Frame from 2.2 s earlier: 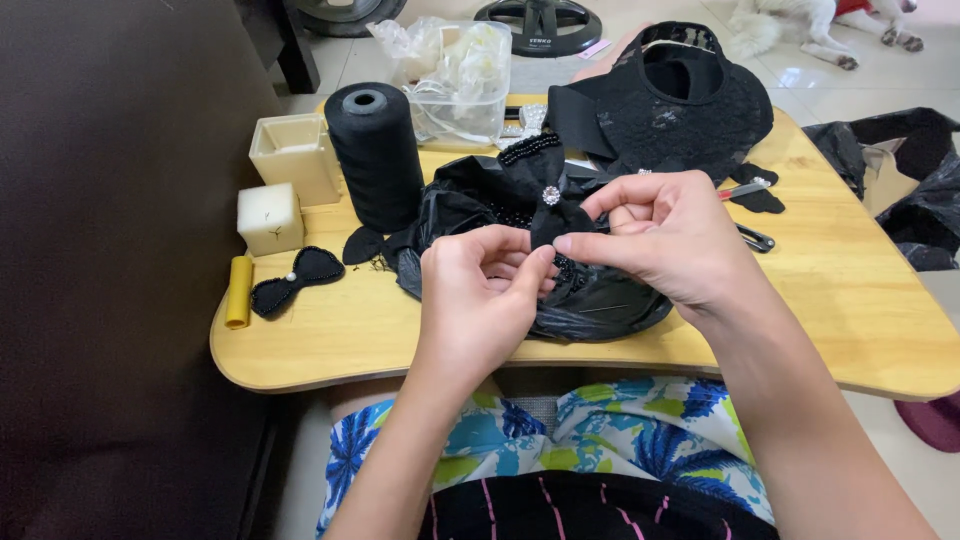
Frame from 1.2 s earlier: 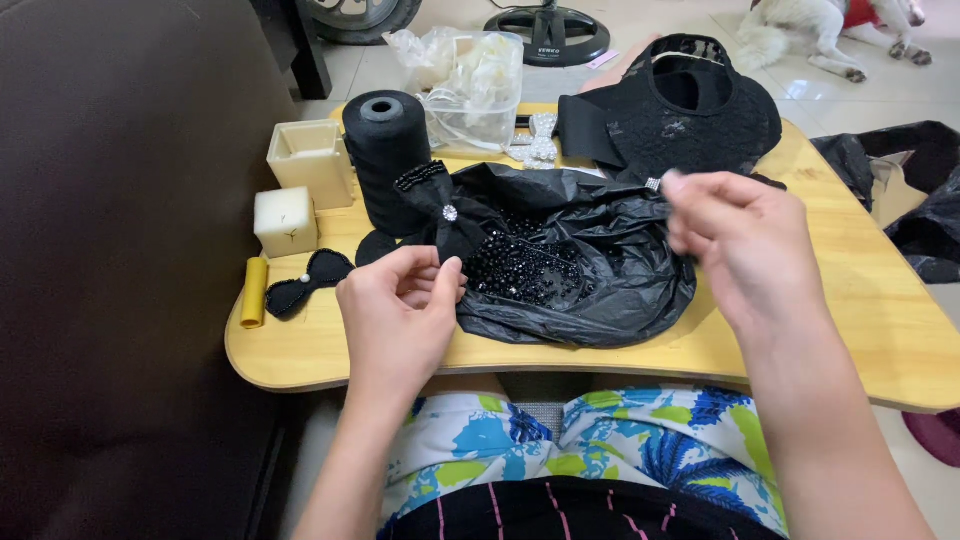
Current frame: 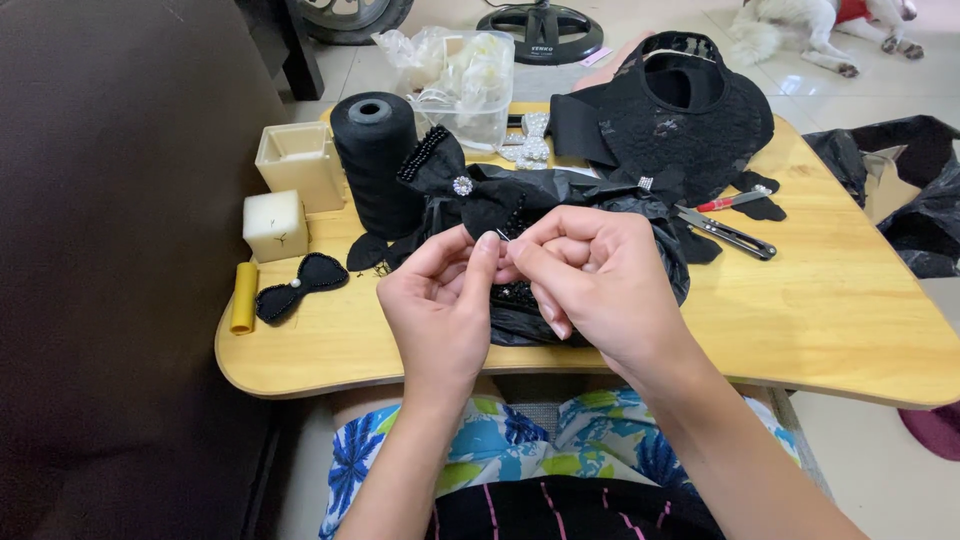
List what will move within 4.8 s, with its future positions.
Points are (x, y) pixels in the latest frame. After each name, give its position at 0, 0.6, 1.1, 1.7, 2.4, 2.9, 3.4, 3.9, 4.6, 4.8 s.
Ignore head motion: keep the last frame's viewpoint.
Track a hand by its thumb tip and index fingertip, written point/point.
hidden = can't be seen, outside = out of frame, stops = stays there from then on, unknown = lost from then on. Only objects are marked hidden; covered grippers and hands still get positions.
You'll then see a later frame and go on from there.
black fabric bow with rhinestone and beaded edge: (462, 186) (464, 185) (468, 185) (476, 189) (477, 188) (494, 183) (502, 191) (494, 195) (518, 202) (528, 208)
left hand: (496, 239)/(495, 231) (496, 238)/(495, 237) (498, 238)/(498, 230) (504, 241)/(496, 236) (501, 243)/(495, 243) (524, 240)/(520, 242) (523, 242)/(529, 242) (510, 242)/(518, 242) (530, 258)/(533, 251) (543, 263)/(545, 258)
right hand: (507, 241)/(513, 274) (509, 244)/(512, 277) (511, 244)/(515, 273) (514, 241)/(524, 276) (497, 247)/(514, 266) (534, 243)/(541, 238) (555, 216)/(527, 237) (650, 183)/(636, 186) (621, 184)/(600, 214) (564, 220)/(562, 227)

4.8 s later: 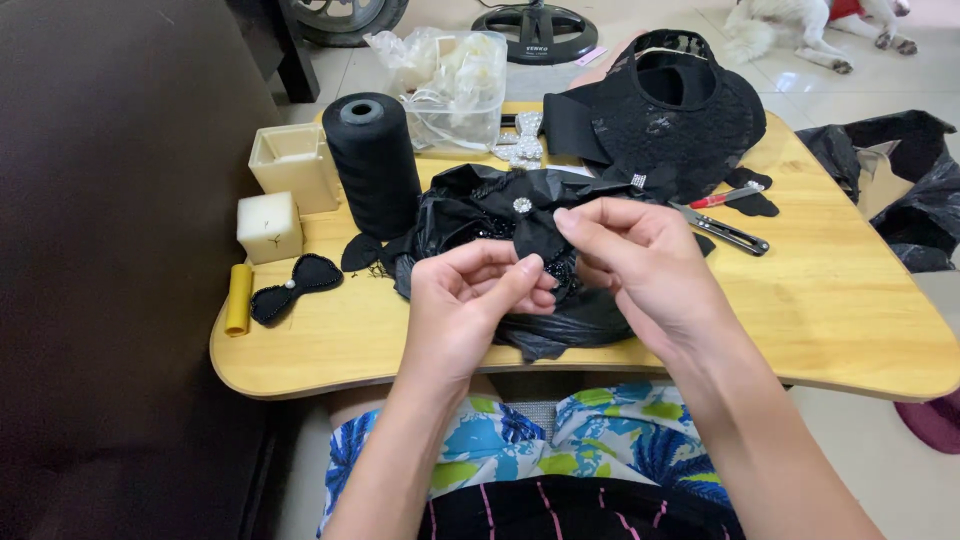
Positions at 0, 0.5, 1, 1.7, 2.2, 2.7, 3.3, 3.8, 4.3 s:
black fabric bow with rhinestone and beaded edge: (522, 207) (514, 285) (516, 277) (493, 252) (512, 278) (508, 271) (491, 255) stops
left hand: (537, 262)/(539, 256) (550, 283)/(521, 226) (530, 281)/(538, 272) (535, 250)/(530, 244) (547, 286)/(548, 288) (547, 274)/(545, 282) (531, 260)/(525, 267) (535, 259)/(529, 265) (535, 259)/(533, 262)
right hand: (557, 219)/(555, 226) (556, 281)/(564, 293) (620, 194)/(592, 203) (617, 192)/(594, 203) (632, 179)/(608, 197) (630, 185)/(604, 196) (567, 241)/(561, 244) (558, 244)/(554, 248) (559, 245)/(553, 246)

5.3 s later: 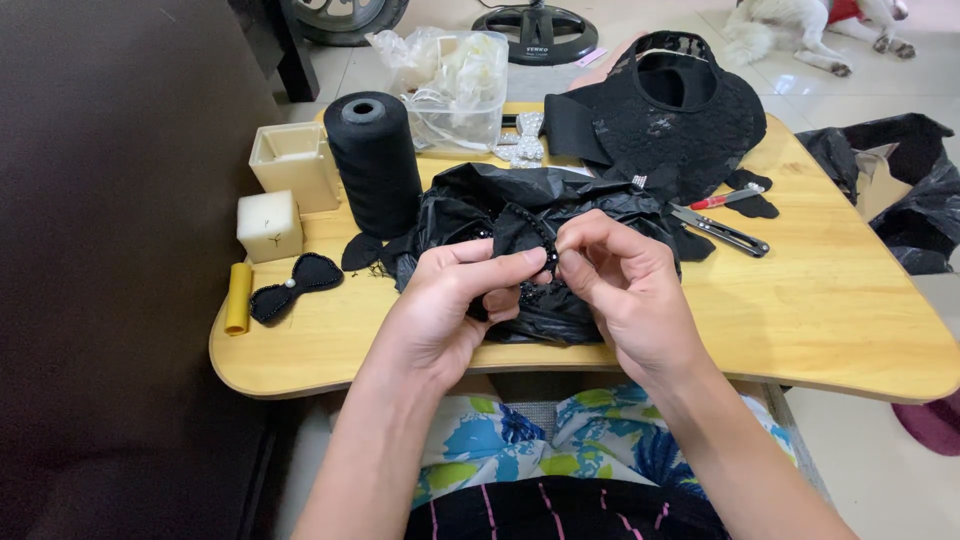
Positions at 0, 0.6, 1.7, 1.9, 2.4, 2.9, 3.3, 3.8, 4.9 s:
black fabric bow with rhinestone and beaded edge: (506, 251) (505, 252) (441, 253) (455, 255) (464, 257) (466, 256) (465, 256) (469, 257) (508, 279)
sewing needle with black thread: hidden hidden hidden (527, 257) (519, 266) (521, 263) (521, 267) (521, 263) (549, 233)
left hand: (546, 258)/(539, 262) (546, 257)/(541, 258) (481, 258)/(457, 245) (494, 258)/(458, 242) (500, 261)/(464, 248) (506, 261)/(475, 247) (502, 261)/(466, 247) (510, 262)/(476, 245) (531, 276)/(530, 253)
right hand: (556, 249)/(557, 254) (544, 249)/(543, 235) (601, 212)/(602, 227) (538, 265)/(536, 280) (534, 277)/(532, 296) (535, 277)/(535, 294) (536, 278)/(534, 294) (535, 276)/(533, 291) (558, 246)/(542, 256)

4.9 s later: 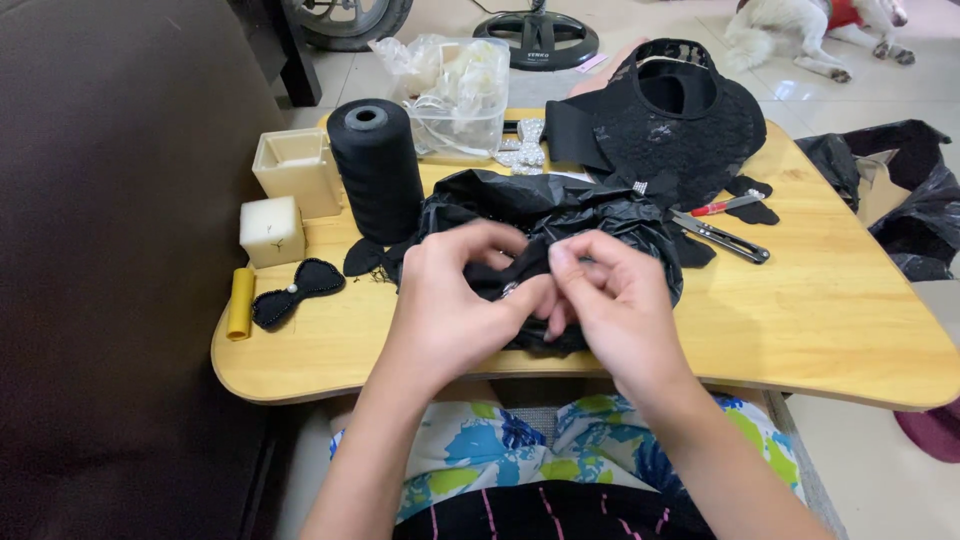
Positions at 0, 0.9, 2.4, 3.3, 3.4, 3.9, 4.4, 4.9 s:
black fabric bow with rhinestone and beaded edge: (510, 282) (492, 245) (534, 240) (543, 234) (544, 234) (540, 239) (476, 235) (463, 240)
left hand: (533, 279)/(532, 256) (498, 266)/(505, 291) (530, 283)/(538, 295) (519, 274)/(532, 293) (517, 269)/(535, 292) (557, 290)/(556, 301) (480, 285)/(483, 292) (474, 286)/(475, 294)
right hand: (559, 250)/(544, 260) (702, 191)/(682, 201) (557, 253)/(549, 263) (567, 250)/(561, 262) (566, 250)/(562, 263) (566, 253)/(561, 263) (665, 191)/(647, 207) (619, 232)/(610, 230)

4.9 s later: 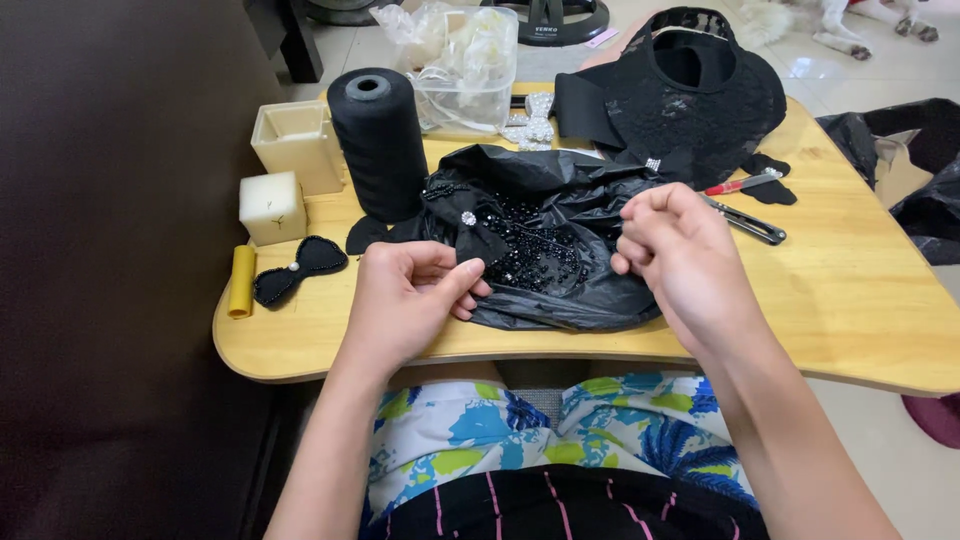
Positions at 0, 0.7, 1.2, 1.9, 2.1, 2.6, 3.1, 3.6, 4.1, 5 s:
black fabric bow with rhinestone and beaded edge: (468, 219) (469, 222) (470, 224) (470, 224) (470, 224) (470, 225) (435, 216) (418, 218) stops
sewing needle with black thread: hidden (512, 248) (567, 229) (532, 260) (531, 262) (525, 250) (571, 219) (528, 257) stops
left hand: (479, 266)/(481, 275) (477, 268)/(481, 276) (479, 270)/(480, 277) (480, 271)/(481, 278) (480, 272)/(482, 276) (481, 272)/(481, 277) (451, 261)/(451, 267) (437, 261)/(440, 267) stops
right hand: (631, 211)/(622, 209) (529, 249)/(518, 258) (584, 232)/(573, 236) (553, 265)/(542, 261) (553, 268)/(543, 264) (545, 254)/(527, 246) (595, 233)/(589, 233) (549, 257)/(540, 259) (543, 257)/(531, 258) (540, 252)/(533, 252)

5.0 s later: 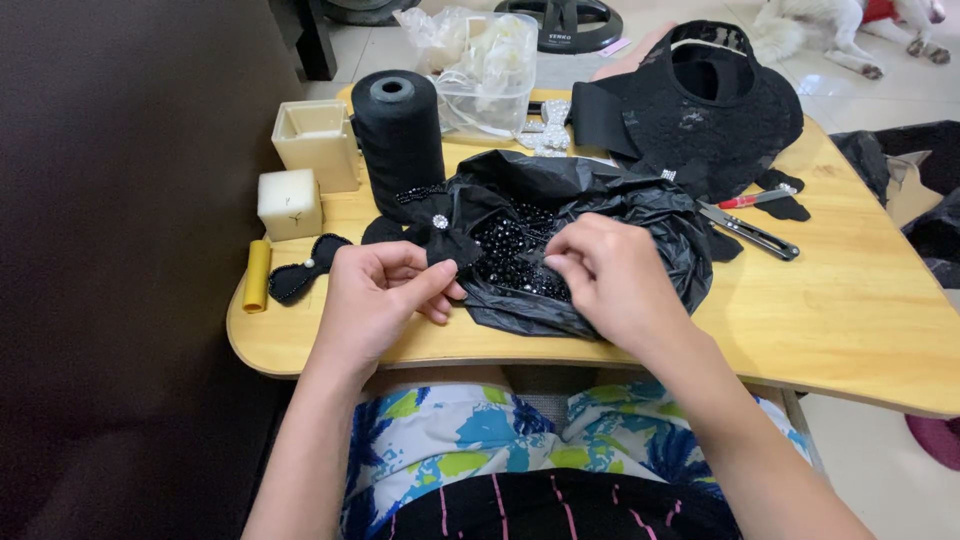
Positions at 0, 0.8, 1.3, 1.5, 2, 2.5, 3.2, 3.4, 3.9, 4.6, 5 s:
sewing needle with black thread: (538, 260) (553, 269) (549, 269) (552, 263) (557, 274) (556, 274) (552, 278) (548, 277) (561, 274) (558, 277) (564, 242)
left hand: (453, 269)/(457, 277) (457, 272)/(459, 278) (458, 272)/(461, 279) (459, 271)/(461, 277) (458, 272)/(459, 279) (460, 271)/(459, 282) (459, 272)/(461, 279) (459, 271)/(461, 278) (460, 273)/(460, 281) (460, 272)/(463, 278) (447, 263)/(434, 246)
right hand: (554, 259)/(547, 258) (578, 270)/(565, 268) (564, 265)/(544, 263) (572, 266)/(563, 265) (579, 274)/(570, 275) (581, 275)/(568, 278) (567, 276)/(551, 268) (564, 272)/(546, 276) (585, 274)/(572, 277) (574, 276)/(553, 269) (578, 252)/(572, 235)

